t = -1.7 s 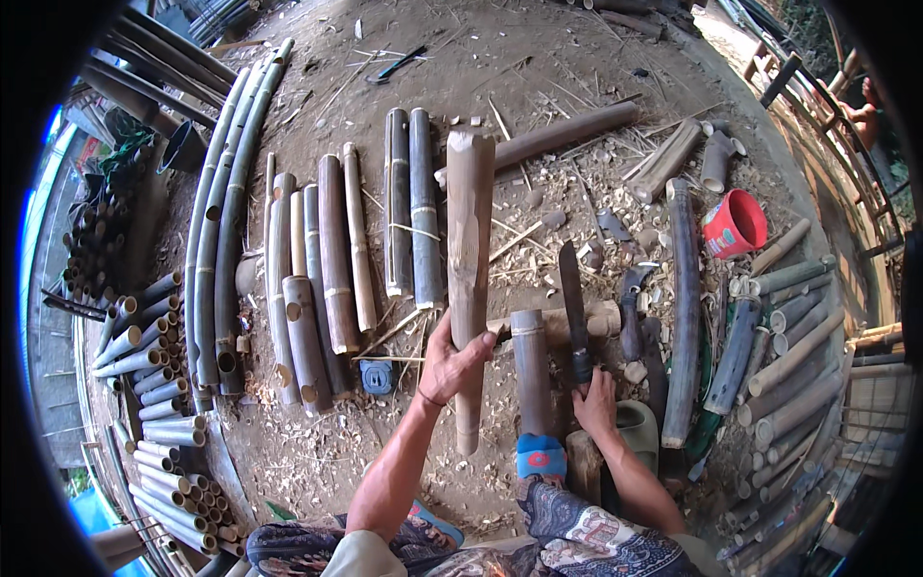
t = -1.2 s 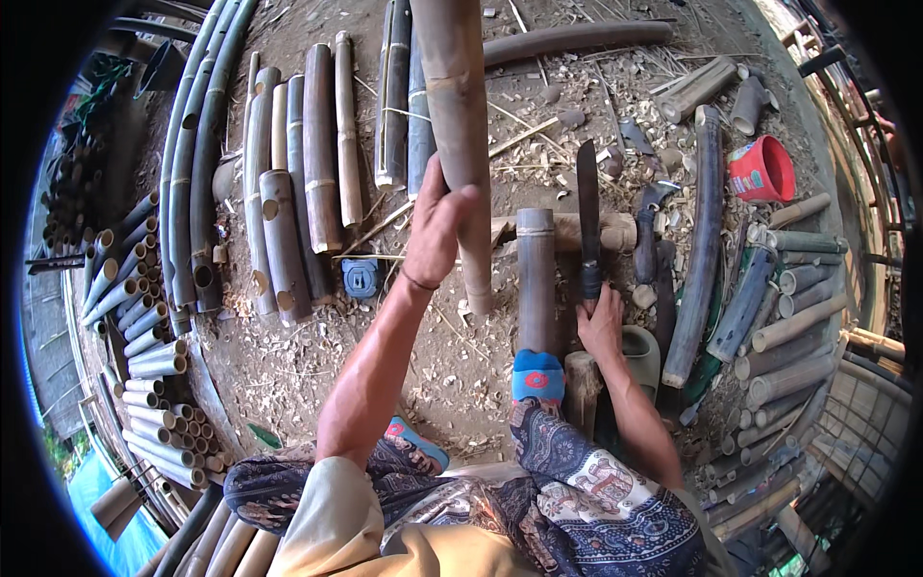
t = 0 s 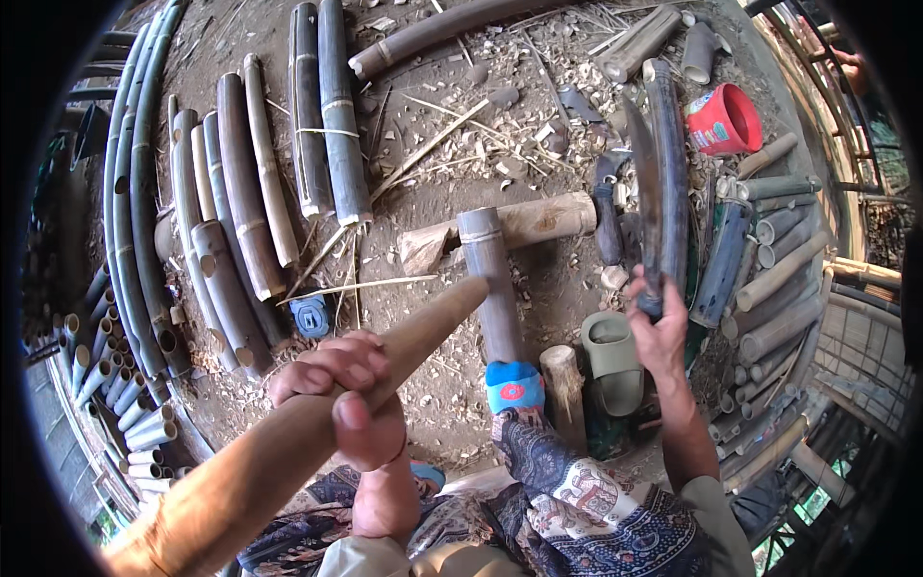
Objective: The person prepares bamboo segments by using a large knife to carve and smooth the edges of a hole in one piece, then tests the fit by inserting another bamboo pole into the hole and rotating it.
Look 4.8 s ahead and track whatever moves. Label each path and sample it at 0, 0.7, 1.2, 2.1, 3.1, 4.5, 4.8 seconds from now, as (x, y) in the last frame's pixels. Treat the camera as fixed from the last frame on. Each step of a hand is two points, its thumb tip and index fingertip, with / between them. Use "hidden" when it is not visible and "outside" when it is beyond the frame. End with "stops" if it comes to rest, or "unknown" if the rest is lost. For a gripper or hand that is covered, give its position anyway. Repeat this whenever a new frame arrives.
tan bamboo pole: (339, 397) (358, 320) (303, 237) (278, 163) stops
long machete: (649, 216) (616, 283) (669, 255) (341, 165) (397, 258) stops
wooden club mallet: (564, 392) (564, 392) (564, 392) (551, 394) (670, 212) (636, 158) (545, 174)
left hand: (350, 412)/(312, 375) (388, 393)/(338, 360) (321, 207)/(322, 219) (354, 259)/(350, 247) (380, 275)/(339, 276) (378, 278)/(344, 282) (379, 276)/(348, 281)
right hand: (630, 302)/(638, 272) (645, 288)/(648, 276) (694, 284)/(697, 247) (551, 451)/(578, 428) (667, 329)/(671, 223) (604, 199)/(638, 115) (585, 248)/(587, 154)

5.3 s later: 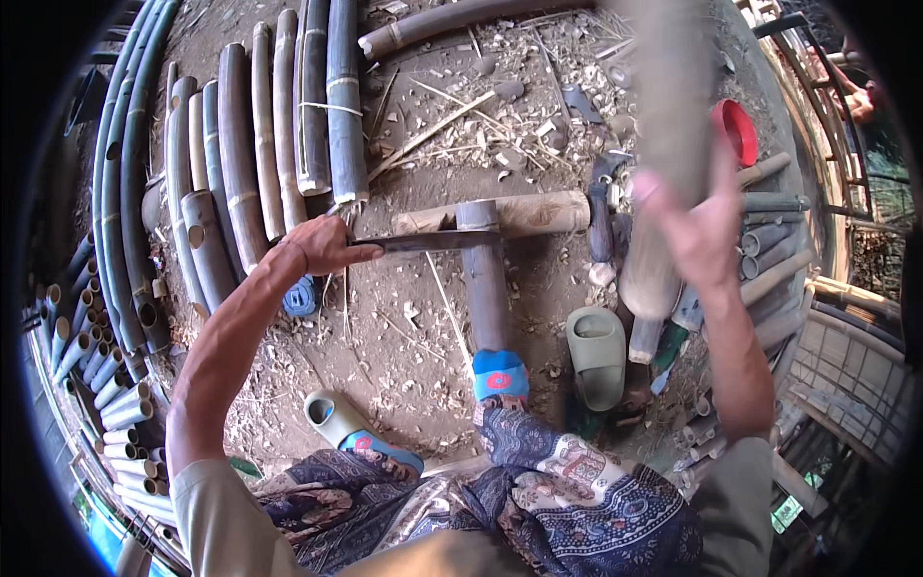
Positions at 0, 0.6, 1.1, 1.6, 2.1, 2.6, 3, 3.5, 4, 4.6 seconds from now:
long machete: (397, 242) (412, 209) (415, 305) (412, 297) (409, 289) (408, 282) (408, 278) (406, 270) (401, 215) (389, 254)
wooden club mallet: (672, 144) (679, 167) (632, 193) (490, 296) (552, 318) (520, 379) (524, 424) (583, 278) (558, 318) (596, 254)
left hand: (380, 256)/(343, 260) (392, 210)/(348, 201) (376, 323)/(370, 309) (371, 313)/(363, 302) (369, 299)/(360, 292) (366, 292)/(359, 285) (367, 290)/(361, 284) (377, 282)/(363, 268) (376, 222)/(339, 242) (381, 264)/(345, 261)
right hand: (642, 180)/(672, 121) (659, 240)/(679, 173) (627, 299)/(659, 216) (582, 342)/(584, 266) (580, 309)/(558, 285) (585, 364)/(559, 328) (592, 356)/(571, 332) (612, 304)/(601, 267) (617, 391)/(621, 321) (600, 321)/(627, 257)

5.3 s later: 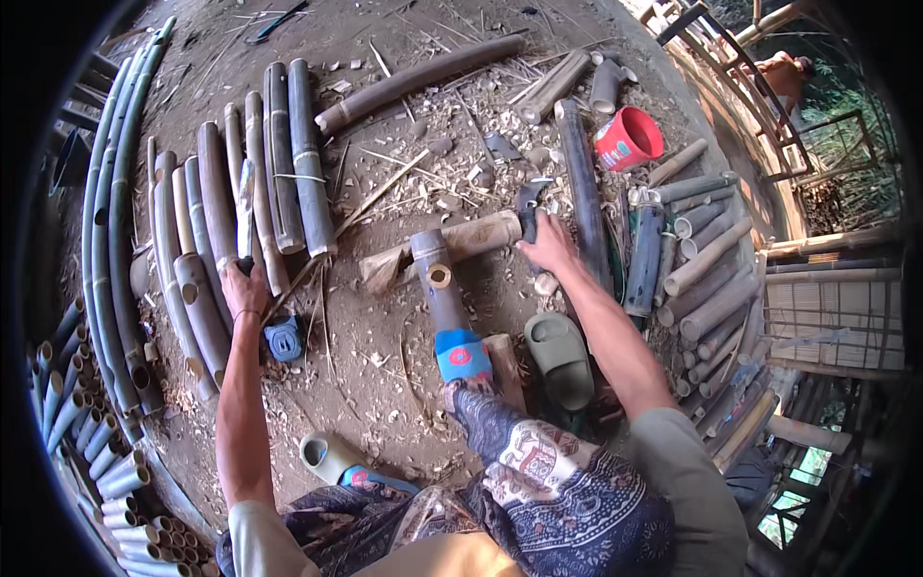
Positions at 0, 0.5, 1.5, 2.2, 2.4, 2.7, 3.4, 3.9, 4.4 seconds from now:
long machete: (245, 224) (268, 212) stops
curved carving knife: (529, 213) (671, 145) (466, 203) (447, 259) (456, 231) (445, 184) (442, 258) (446, 186) (453, 193)
left hand: (254, 265)/(238, 260) (307, 294)/(292, 273) (474, 299)/(517, 294) (458, 317)/(460, 339) (474, 303)/(479, 316) (452, 283)/(473, 285) (460, 325)/(458, 335) (453, 284)/(469, 287) (505, 361)/(485, 333)
right hand: (524, 246)/(542, 211) (674, 156)/(665, 160) (523, 304)/(507, 278) (466, 356)/(462, 320) (492, 334)/(480, 306) (494, 296)/(485, 290) (460, 349)/(456, 316) (488, 296)/(482, 291) (471, 290)/(477, 301)

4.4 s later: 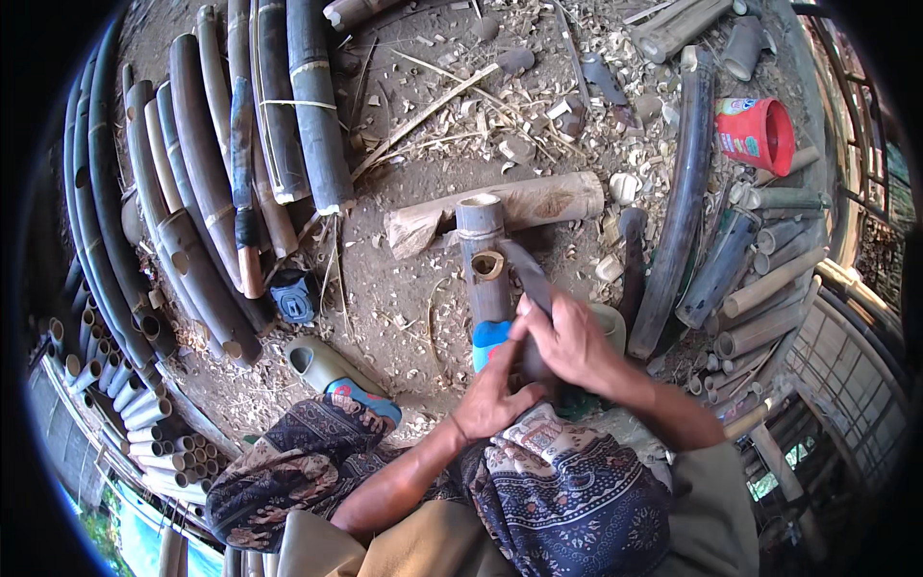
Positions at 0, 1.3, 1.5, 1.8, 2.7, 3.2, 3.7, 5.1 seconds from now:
curved carving knife: (537, 293) (486, 277) (452, 328) (507, 329) (440, 328) (495, 339) (437, 272) (462, 285)
left hand: (538, 385)/(525, 332) (438, 295)/(431, 292) (407, 341)/(405, 330) (486, 383)/(476, 369) (398, 340)/(405, 324) (488, 380)/(471, 364) (460, 283)/(452, 278) (421, 286)/(417, 288)
right hand: (521, 306)/(524, 307) (498, 272)/(474, 270) (478, 309)/(453, 311) (498, 314)/(484, 322) (463, 314)/(442, 316) (481, 329)/(480, 344) (505, 270)/(479, 267) (490, 273)/(466, 272)

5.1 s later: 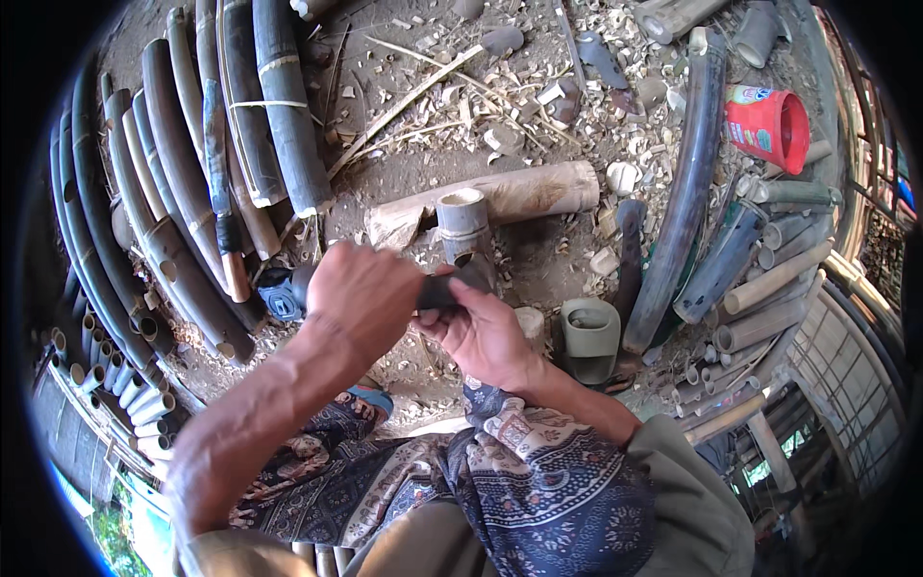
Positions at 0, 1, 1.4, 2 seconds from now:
curved carving knife: (430, 291) (524, 301) (542, 243) (502, 321)
left hand: (388, 296)/(384, 298) (511, 271)/(518, 315) (449, 270)/(468, 272) (490, 300)/(512, 321)
right hand: (458, 277)/(433, 277) (527, 315)/(513, 281) (485, 299)/(496, 301) (502, 343)/(503, 306)

